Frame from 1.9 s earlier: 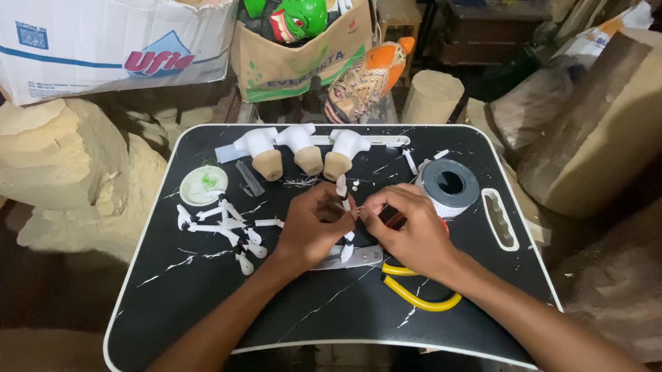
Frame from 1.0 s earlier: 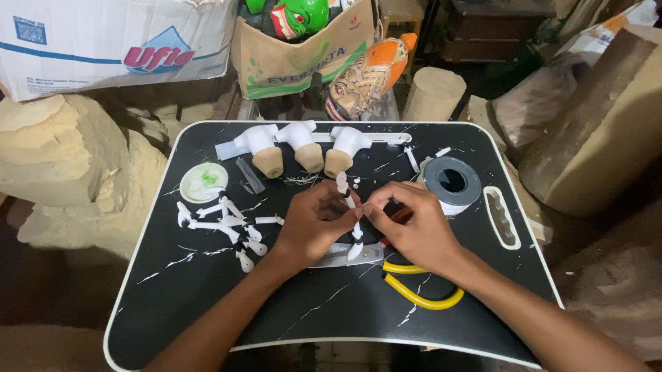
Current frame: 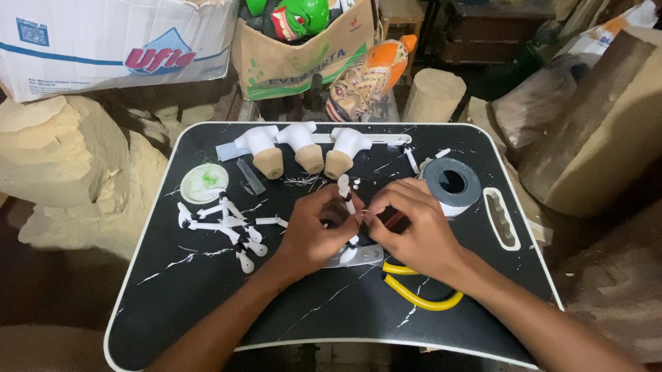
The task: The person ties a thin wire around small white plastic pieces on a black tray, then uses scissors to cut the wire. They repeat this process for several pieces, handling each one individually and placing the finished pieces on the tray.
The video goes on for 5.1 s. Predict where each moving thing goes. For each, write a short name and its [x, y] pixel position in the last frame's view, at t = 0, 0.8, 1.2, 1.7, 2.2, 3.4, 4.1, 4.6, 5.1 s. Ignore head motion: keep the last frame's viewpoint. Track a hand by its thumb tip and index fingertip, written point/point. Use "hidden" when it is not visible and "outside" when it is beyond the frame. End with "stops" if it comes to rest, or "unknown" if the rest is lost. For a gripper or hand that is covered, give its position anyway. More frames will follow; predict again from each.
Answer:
white jointed puppet arm: [352, 217] [351, 217] [349, 216] [346, 213] [347, 211] [355, 201] [359, 206] [362, 208] [365, 209]
thin white wire: [363, 212] [364, 213] [363, 211] [359, 206] [379, 189] [383, 184] [383, 185] [367, 197] [367, 201]
left hand: [363, 217]/[360, 205] [360, 215]/[360, 205] [358, 215]/[358, 207] [355, 207]/[352, 197] [359, 210]/[357, 203] [357, 202]/[320, 164] [360, 198]/[358, 198] [355, 198]/[354, 200] [356, 199]/[355, 202]
right hand: [365, 218]/[371, 219] [366, 221]/[373, 220] [367, 214]/[376, 216] [367, 221]/[367, 223] [366, 217]/[355, 204] [373, 207]/[361, 198] [369, 208]/[360, 198] [372, 209]/[363, 201] [375, 207]/[375, 210]

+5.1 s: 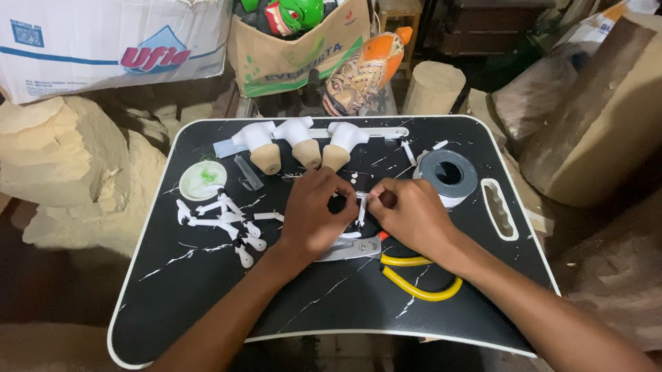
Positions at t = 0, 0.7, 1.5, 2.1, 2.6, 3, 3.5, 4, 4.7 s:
left hand: [353, 193]/[352, 196] [355, 196]/[352, 198] [355, 198]/[353, 196] [354, 196]/[351, 197] [359, 198]/[356, 194] [353, 193]/[352, 195] [349, 193]/[348, 194] [356, 202]/[349, 184] [356, 192]/[356, 179]
right hand: [372, 200]/[373, 204] [370, 202]/[365, 196] [371, 203]/[363, 193] [372, 198]/[363, 196] [370, 195]/[363, 194] [370, 195]/[362, 195] [375, 199]/[365, 189] [370, 195]/[366, 193] [376, 194]/[371, 189]

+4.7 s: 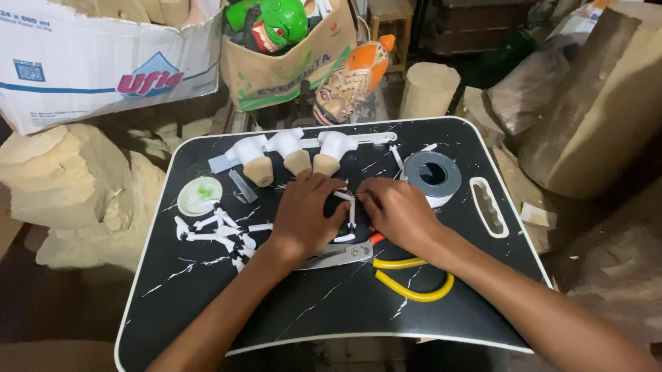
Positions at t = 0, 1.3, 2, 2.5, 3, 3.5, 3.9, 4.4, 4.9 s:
white jointed puppet arm: [352, 200] [352, 205] [348, 206] [349, 204] [348, 204] [349, 205] [351, 215] stops
scissors with red and yellow handles: [365, 251] [365, 250] [383, 256] [419, 245] [430, 217] [422, 208] [402, 206] [387, 207] [385, 207]
thin white wire: hidden [381, 206] [380, 201] [380, 201] [380, 199] [384, 192] [383, 188] [376, 183] [376, 184]
right hand: [365, 199]/[361, 195] [408, 284]/[381, 231] [426, 275]/[392, 224] [456, 277]/[429, 216] [465, 250]/[445, 200] [452, 242]/[441, 188] [425, 241]/[420, 189] [411, 238]/[402, 188] [402, 244]/[394, 190]

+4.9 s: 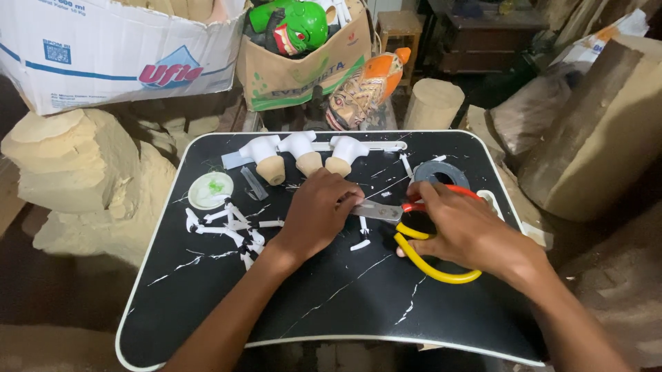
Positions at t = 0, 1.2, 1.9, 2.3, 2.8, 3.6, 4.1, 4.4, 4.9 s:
white jointed puppet arm: [362, 221] [361, 209] [356, 204] [354, 206] [354, 208] [354, 210] stops
scissors with red and yellow handles: [394, 213] [392, 220] [398, 262] [383, 270] stops
left hand: [359, 197]/[361, 195] [357, 186]/[362, 181] [347, 188]/[350, 189] [343, 189]/[346, 189] [343, 191]/[345, 193] [342, 188]/[346, 190] [352, 198]/[350, 199] [348, 197]/[347, 200] [353, 200]/[350, 196]
right hand: [412, 249]/[406, 196] [414, 260]/[405, 202] [438, 292]/[405, 239] [401, 274]/[387, 240] [376, 214]/[372, 200] [358, 195]/[354, 197] [366, 192]/[358, 186] [367, 192]/[360, 188] [362, 197]/[357, 197]

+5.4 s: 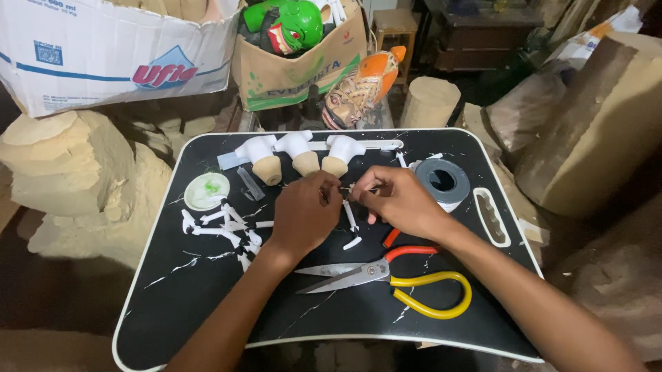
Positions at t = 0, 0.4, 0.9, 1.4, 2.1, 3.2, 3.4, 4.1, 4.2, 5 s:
white jointed puppet arm: [348, 210] [346, 219] [339, 208] [339, 188] [336, 184] [371, 209] [374, 210] [374, 218] [374, 219] [377, 224]
left hand: [333, 187]/[338, 184] [337, 185]/[340, 192] [335, 200]/[341, 190] [332, 185]/[331, 184] [332, 181]/[328, 180] [362, 205]/[355, 213] [368, 214]/[365, 209] [361, 219]/[364, 223] [362, 218]/[364, 221] [364, 220]/[369, 224]
right hand: [360, 196]/[355, 196] [350, 213]/[341, 213] [346, 226]/[341, 228] [346, 214]/[343, 211] [351, 191]/[347, 191] [371, 199]/[366, 197] [370, 198]/[362, 199] [366, 203]/[355, 202] [368, 203]/[355, 203] [372, 206]/[357, 207]

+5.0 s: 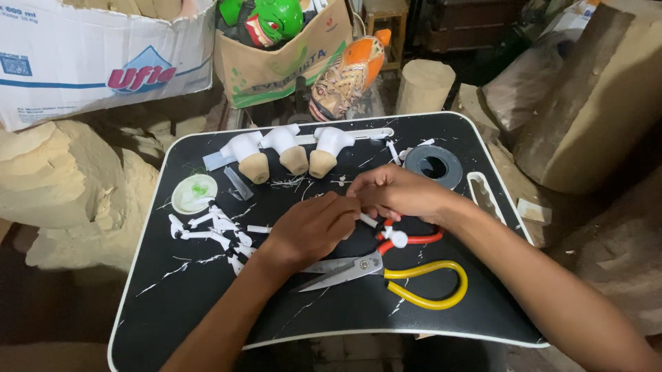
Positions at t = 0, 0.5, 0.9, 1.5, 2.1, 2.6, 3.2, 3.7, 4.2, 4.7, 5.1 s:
white jointed puppet arm: [365, 218] [350, 197] [342, 197] [342, 204] [341, 204] [341, 198] [338, 199] [338, 196] [342, 193] [335, 199] [335, 202]
left hand: [351, 215]/[356, 219] [336, 201]/[335, 210] [336, 189]/[327, 198] [337, 192]/[324, 193] [331, 186]/[328, 184] [335, 193]/[328, 179] [333, 193]/[327, 179] [336, 200]/[336, 180] [336, 195]/[340, 192] [336, 198]/[335, 184] [334, 204]/[339, 194]
right hand: [360, 200]/[345, 201] [364, 169]/[354, 150] [351, 196]/[348, 190] [346, 196]/[347, 198] [344, 200]/[346, 197] [343, 190]/[348, 191] [341, 197]/[343, 193] [346, 194]/[345, 191] [347, 196]/[339, 192] [345, 192]/[334, 192] [346, 189]/[338, 182]

